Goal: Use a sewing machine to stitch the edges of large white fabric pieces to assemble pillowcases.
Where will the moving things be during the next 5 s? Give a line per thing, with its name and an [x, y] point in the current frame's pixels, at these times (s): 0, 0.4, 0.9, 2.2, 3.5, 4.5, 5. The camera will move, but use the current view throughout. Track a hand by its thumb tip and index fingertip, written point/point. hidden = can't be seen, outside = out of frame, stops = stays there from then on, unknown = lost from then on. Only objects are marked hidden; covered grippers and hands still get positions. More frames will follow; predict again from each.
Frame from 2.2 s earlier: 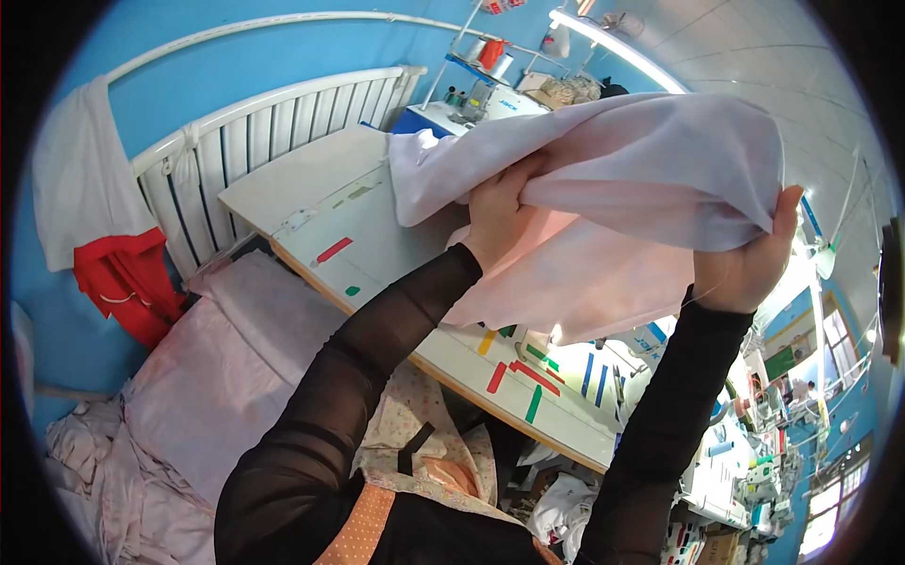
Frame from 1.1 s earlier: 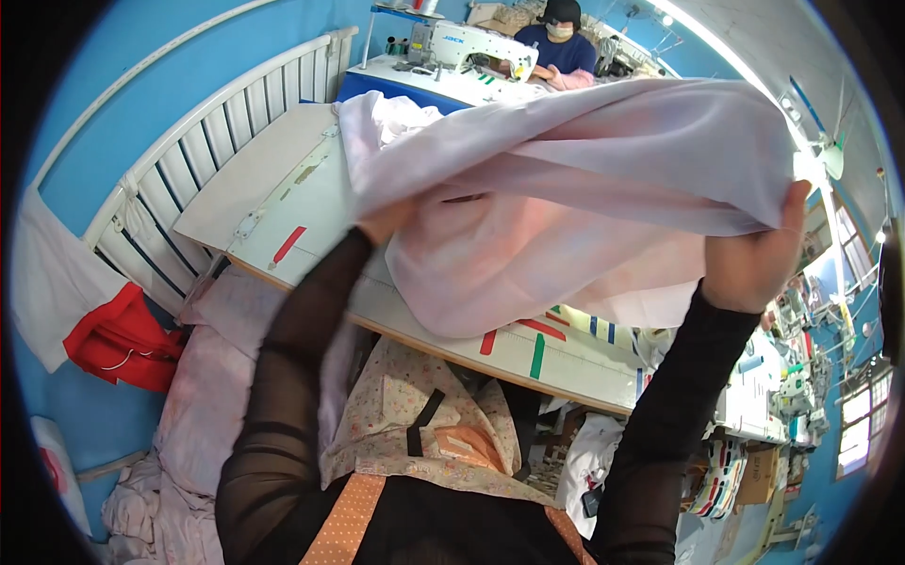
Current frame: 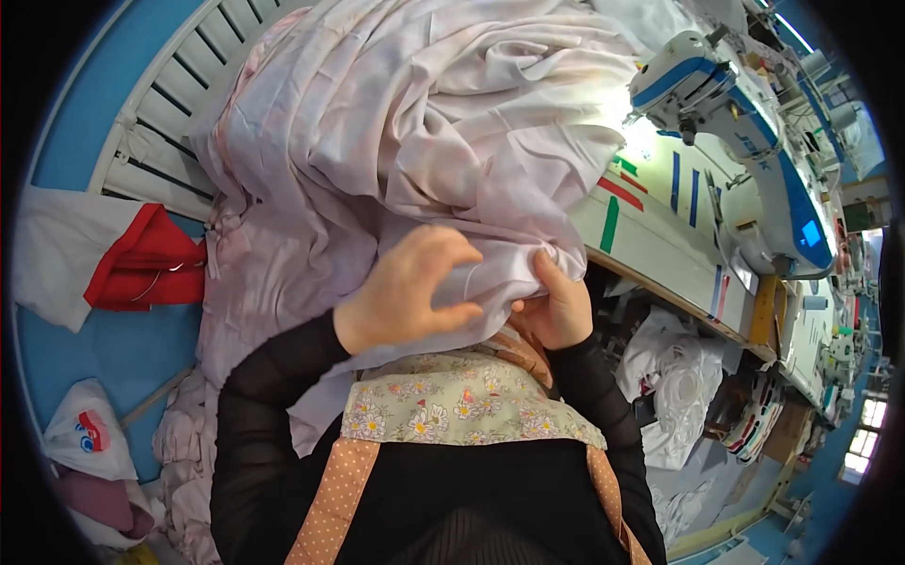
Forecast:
large pale pinkish-white fabric: [424, 155] [408, 191] [383, 211] [295, 208] [465, 144] [500, 116] [517, 111]
left hand: [474, 297]/[474, 253] [385, 307]/[390, 297] [397, 353]/[387, 340] [179, 402]/[174, 405] [383, 315]/[398, 295] [456, 95]/[466, 90] [484, 60]/[487, 55]
right hand: [542, 251]/[527, 236] [543, 236]/[528, 230] [528, 211]/[515, 209] [402, 264]/[382, 258] [543, 350]/[534, 338] [557, 324]/[549, 310] [578, 303]/[576, 286]

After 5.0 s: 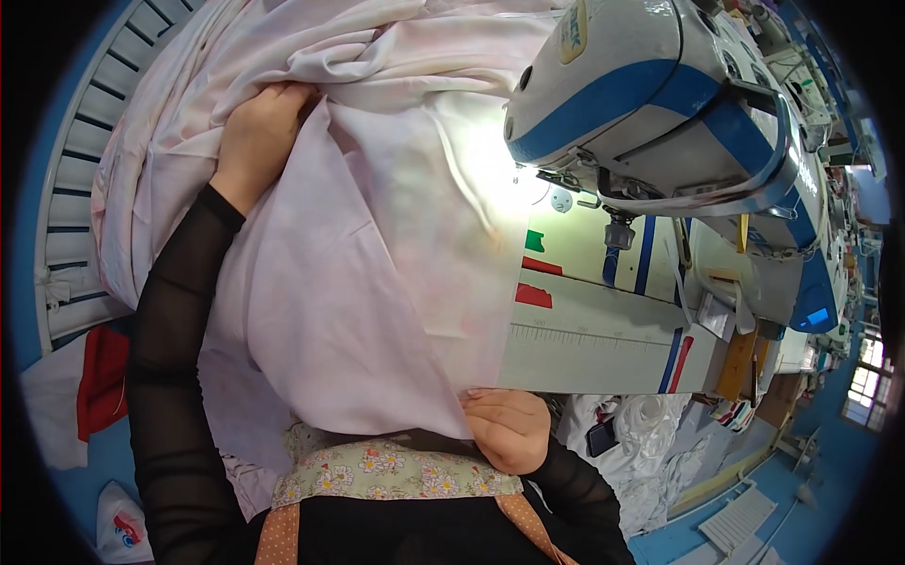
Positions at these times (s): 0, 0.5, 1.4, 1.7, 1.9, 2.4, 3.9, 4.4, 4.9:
large pale pinkish-white fabric: [346, 191] [357, 166] [148, 415] [213, 415] [258, 285] [323, 190] [335, 189] [263, 257] [255, 278]
left hand: [308, 104]/[314, 91] [328, 41]/[332, 31] outside outside [328, 309]/[333, 271] [260, 167]/[253, 164] [366, 66]/[353, 47] [282, 390]/[274, 366] [320, 382]/[313, 355]
right hand: [470, 424]/[459, 416] [492, 356]/[483, 343] [348, 441]/[303, 437] [417, 500]/[399, 505] [458, 458]/[441, 458] [467, 421]/[449, 414] [508, 290]/[493, 280] [444, 330]/[428, 317] [394, 392]/[384, 388]

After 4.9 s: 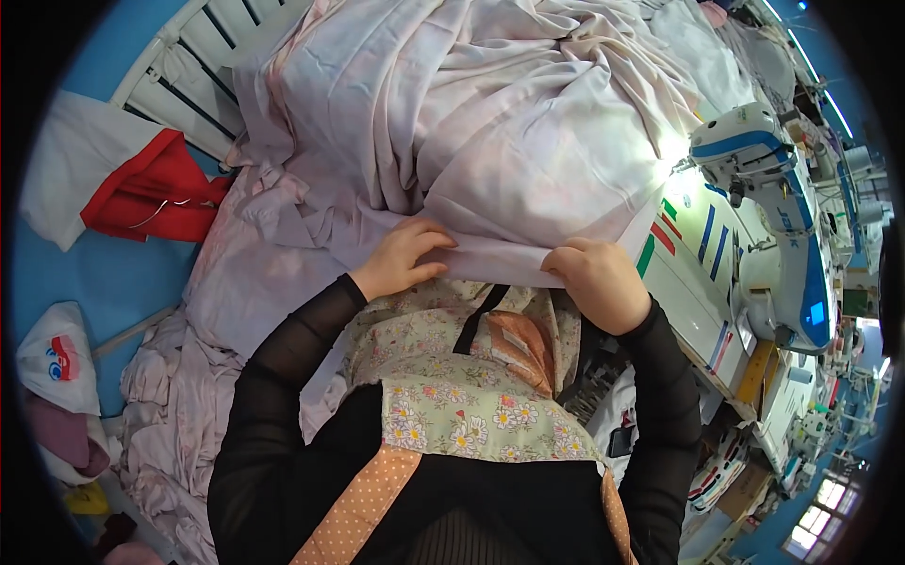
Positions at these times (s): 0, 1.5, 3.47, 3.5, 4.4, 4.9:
large pale pinkish-white fabric: [474, 141] [561, 139] [565, 134] [560, 137] [454, 138] [500, 173]
left hand: [445, 270]/[452, 242] [532, 111]/[533, 83] [609, 46]/[589, 27] [609, 50]/[594, 27] [477, 287]/[488, 268] [476, 307]/[476, 300]
right hand: [563, 273]/[554, 269] [550, 368]/[549, 350] [649, 248]/[650, 234] [649, 245]/[650, 230] [528, 299]/[508, 254] [575, 359]/[600, 306]

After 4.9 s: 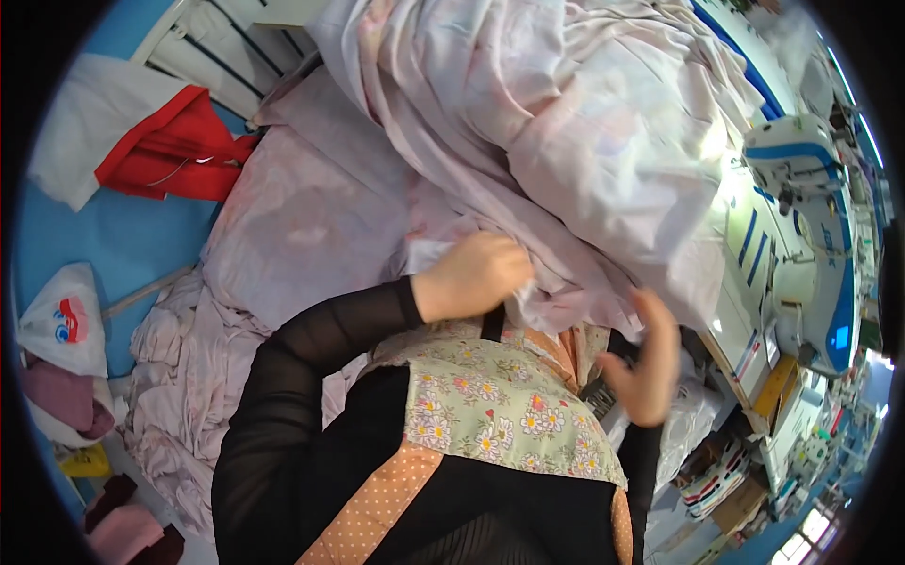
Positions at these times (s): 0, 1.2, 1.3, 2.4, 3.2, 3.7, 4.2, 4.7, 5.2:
large pale pinkish-white fabric: [552, 148] [554, 189] [554, 183] [576, 180] [582, 157] [587, 163] [589, 153] [412, 115] [406, 124]
left hand: [515, 287]/[515, 279] [448, 250]/[443, 248] [425, 238]/[418, 240] [392, 207]/[382, 207] [605, 307]/[607, 297] [609, 315]/[612, 306] [150, 125]/[154, 103] [63, 394]/[52, 399] [91, 372]/[78, 375]
right hand: [610, 352]/[643, 299] [599, 337]/[601, 328] [605, 341]/[607, 332] [650, 337]/[656, 337] [637, 311]/[646, 297] [629, 315]/[645, 293] [601, 297]/[600, 271] [559, 222]/[553, 202] [521, 257]/[519, 242]

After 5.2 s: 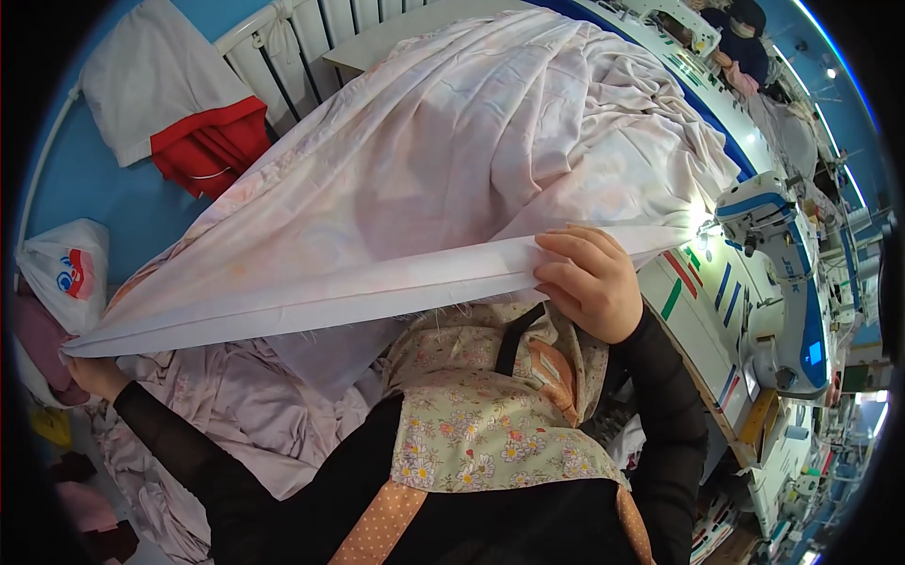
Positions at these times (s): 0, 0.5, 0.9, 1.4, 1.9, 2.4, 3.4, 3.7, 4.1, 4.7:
large pale pinkish-white fabric: [460, 177] [465, 168] [510, 180] [600, 193] [607, 178] [609, 181] [622, 190] [622, 187] [611, 171] [597, 110]
left hand: [82, 337]/[67, 333] [107, 342]/[98, 331] [107, 317]/[100, 308] [454, 284]/[456, 285] [549, 186]/[560, 188] [560, 139]/[571, 139] [581, 86]/[590, 88] [586, 73]/[593, 73] [571, 52]/[577, 48] [112, 91]/[111, 80]
right hand: [545, 285]/[548, 269] [553, 251]/[548, 238] [610, 244]/[592, 226] [687, 393]/[685, 377] [581, 372]/[575, 365] [587, 373]/[581, 368] [641, 345]/[646, 328] [654, 319]/[658, 302] [673, 288]/[672, 272] [654, 212]/[657, 201]

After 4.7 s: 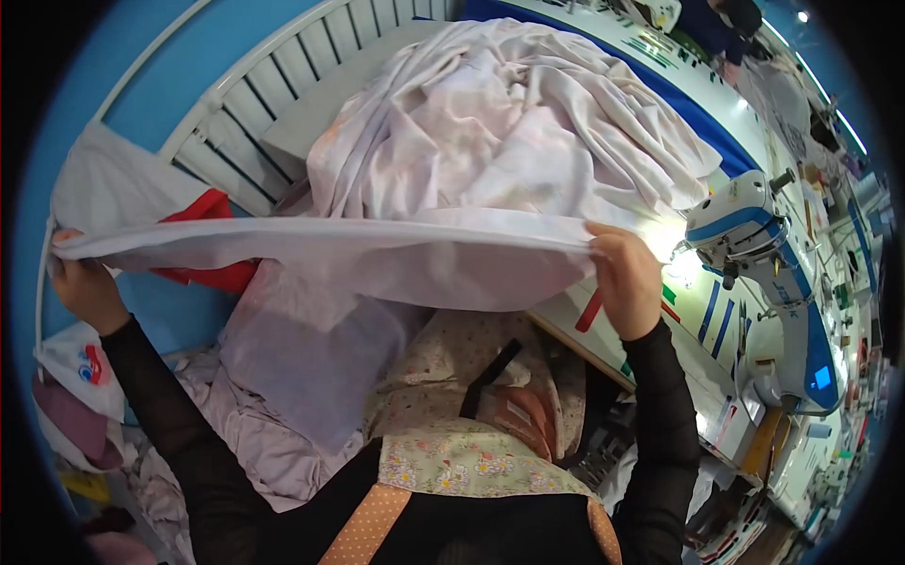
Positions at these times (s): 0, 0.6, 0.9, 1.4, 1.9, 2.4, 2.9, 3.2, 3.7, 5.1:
large pale pinkish-white fabric: [488, 162] [432, 190] [445, 201] [524, 219] [527, 226] [528, 209] [553, 199] [568, 182] [563, 181] [515, 341]
left hand: [78, 239]/[74, 232] [125, 318]/[127, 310] [141, 327]/[145, 319] [499, 309]/[513, 303] [484, 315]/[499, 311] [516, 243]/[528, 242] [522, 239]/[533, 238] [556, 195]/[566, 196] [530, 201]/[542, 203] [500, 502]/[501, 495]
right hand: [598, 254]/[597, 244] [478, 292]/[481, 282] [483, 290]/[484, 289] [691, 425]/[687, 404] [553, 428]/[550, 422] [570, 414]/[570, 402] [603, 385]/[605, 374] [630, 351]/[631, 338] [663, 306]/[659, 294] [540, 534]/[544, 524]

